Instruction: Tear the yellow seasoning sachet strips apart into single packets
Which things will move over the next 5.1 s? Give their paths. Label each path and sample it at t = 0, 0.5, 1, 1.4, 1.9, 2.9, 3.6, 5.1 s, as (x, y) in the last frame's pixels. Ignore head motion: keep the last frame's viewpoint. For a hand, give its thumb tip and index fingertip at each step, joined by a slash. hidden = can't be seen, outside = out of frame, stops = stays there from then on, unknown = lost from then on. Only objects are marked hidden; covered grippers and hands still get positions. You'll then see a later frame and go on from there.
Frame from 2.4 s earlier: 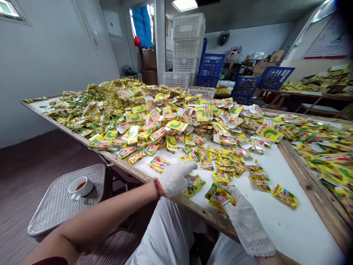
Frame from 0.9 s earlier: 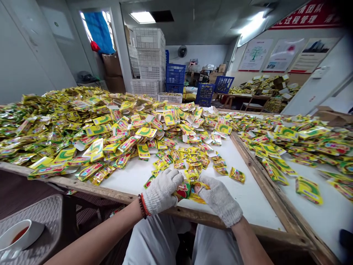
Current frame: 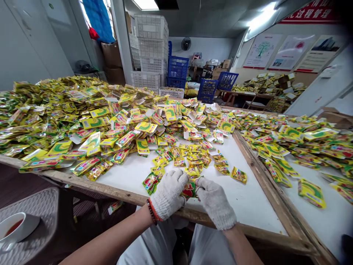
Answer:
small yellow and red carton: (188, 188) (186, 187) (290, 147) hidden hidden hidden hidden hidden
bunch of yellow sachets: hidden hidden (192, 175) (192, 175) (189, 181) (187, 180) (195, 186) (193, 186)
left hand: (182, 195)/(187, 179) (190, 194)/(186, 176) (161, 172)/(157, 167) (157, 173)/(155, 173) (171, 172)/(170, 170) (141, 148)/(146, 143) unknown
right hand: (198, 185)/(192, 185) (193, 187)/(196, 201) (271, 171)/(260, 173) (197, 171)/(201, 178) (189, 178)/(190, 177) (185, 179)/(186, 176) (192, 185)/(191, 181) (193, 189)/(192, 195)

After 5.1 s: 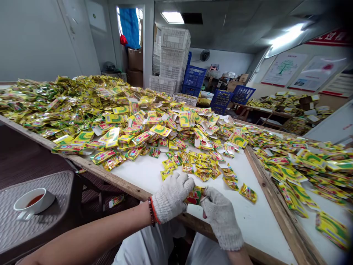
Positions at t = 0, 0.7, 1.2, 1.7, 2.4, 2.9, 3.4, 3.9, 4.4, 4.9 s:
bunch of yellow sachets: hidden hidden hidden hidden (168, 176) (176, 176) (182, 171) (189, 175) (190, 183) (192, 183)
small yellow and red carton: hidden hidden hidden hidden hidden hidden hidden (152, 148) (177, 187) (180, 187)
left hand: (182, 201)/(189, 186) (189, 194)/(186, 178) (190, 189)/(188, 184) (156, 152)/(160, 148) (157, 160)/(159, 155) (174, 169)/(171, 168) unknown
right hand: (202, 196)/(200, 202) (197, 192)/(200, 201) (193, 195)/(198, 213) (274, 189)/(268, 190) (168, 182)/(170, 174) (174, 179)/(175, 168) (181, 175)/(183, 169) (187, 173)/(187, 169) (187, 182)/(185, 177) (192, 184)/(191, 187)

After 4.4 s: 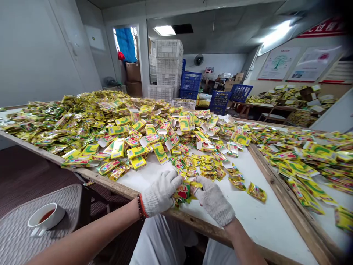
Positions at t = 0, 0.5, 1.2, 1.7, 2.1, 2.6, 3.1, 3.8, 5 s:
small yellow and red carton: (183, 191) (186, 192) (189, 194) (193, 191) hidden hidden hidden hidden hidden
green and yellow sachet bunch: hidden hidden hidden hidden (214, 196) (199, 192) (195, 180) hidden (202, 188)
small yellow and red carton: hidden hidden hidden hidden hidden hidden hidden (174, 166) (185, 191)
left hand: (169, 196)/(181, 182) (175, 199)/(185, 179) (187, 203)/(190, 177) (185, 182)/(183, 175) (184, 174)/(179, 171) (185, 178)/(183, 175) (195, 183)/(190, 180) (174, 167)/(174, 157) (181, 200)/(186, 181)
right hand: (191, 186)/(189, 181) (197, 188)/(196, 191) (190, 195)/(186, 201) (206, 190)/(211, 195) (220, 187)/(221, 183) (202, 189)/(200, 184) (194, 182)/(197, 173) unknown

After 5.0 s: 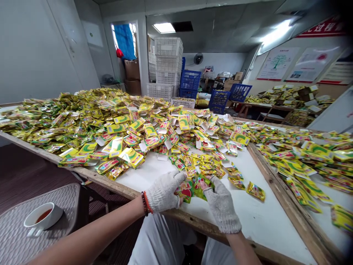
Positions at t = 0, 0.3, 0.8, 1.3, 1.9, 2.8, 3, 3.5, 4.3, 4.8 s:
green and yellow sachet bunch: (201, 187) (202, 198) (209, 189) (190, 215) (197, 220) (203, 195) (202, 192) (197, 193) hidden hidden
left hand: (181, 199)/(185, 181) (181, 202)/(188, 184) (180, 197)/(185, 178) (176, 197)/(188, 179) (180, 194)/(185, 175) (180, 202)/(190, 184) (181, 201)/(189, 182) (179, 200)/(188, 183) (180, 197)/(187, 178) (186, 192)/(184, 182)
right hand: (203, 181)/(202, 178) (198, 192)/(194, 188) (209, 191)/(208, 182) (193, 218)/(190, 213) (201, 222)/(195, 223) (203, 192)/(198, 187) (203, 189)/(201, 184) (197, 191)/(196, 187) (183, 194)/(179, 197) (190, 193)/(194, 200)

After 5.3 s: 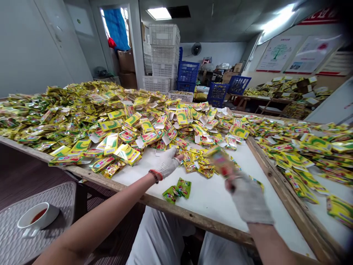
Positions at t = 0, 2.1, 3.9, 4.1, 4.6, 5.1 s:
small yellow and red carton: hidden (171, 166) (248, 138) hidden hidden hidden
left hand: (184, 158)/(181, 158) (173, 166)/(171, 154) (171, 154)/(170, 153) (172, 153)/(172, 151) (173, 156)/(175, 149) (189, 165)/(188, 161)
right hand: (229, 174)/(229, 181) (185, 160)/(185, 162) (272, 151)/(268, 159) (265, 156)/(262, 161) (187, 162)/(187, 158) (187, 162)/(187, 156)

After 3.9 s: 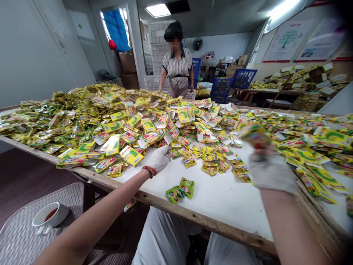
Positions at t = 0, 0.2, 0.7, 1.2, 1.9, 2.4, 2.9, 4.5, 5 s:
small yellow and red carton: hidden hidden hidden hidden (142, 155) (171, 166) (171, 166) (178, 173) (183, 168)
left hand: (172, 154)/(172, 153) (174, 153)/(174, 150) (175, 155)/(177, 148) (191, 165)/(190, 160) (144, 164)/(149, 145) (172, 174)/(172, 157) (171, 173)/(172, 163) (180, 175)/(179, 162) (181, 162)/(177, 161)
right hand: (280, 147)/(276, 156) (273, 153)/(269, 158) (189, 161)/(190, 157) (189, 161)/(189, 154) (187, 159)/(188, 157) (186, 160)/(188, 157) (188, 157)/(188, 157) (177, 173)/(173, 172) (186, 169)/(194, 178)

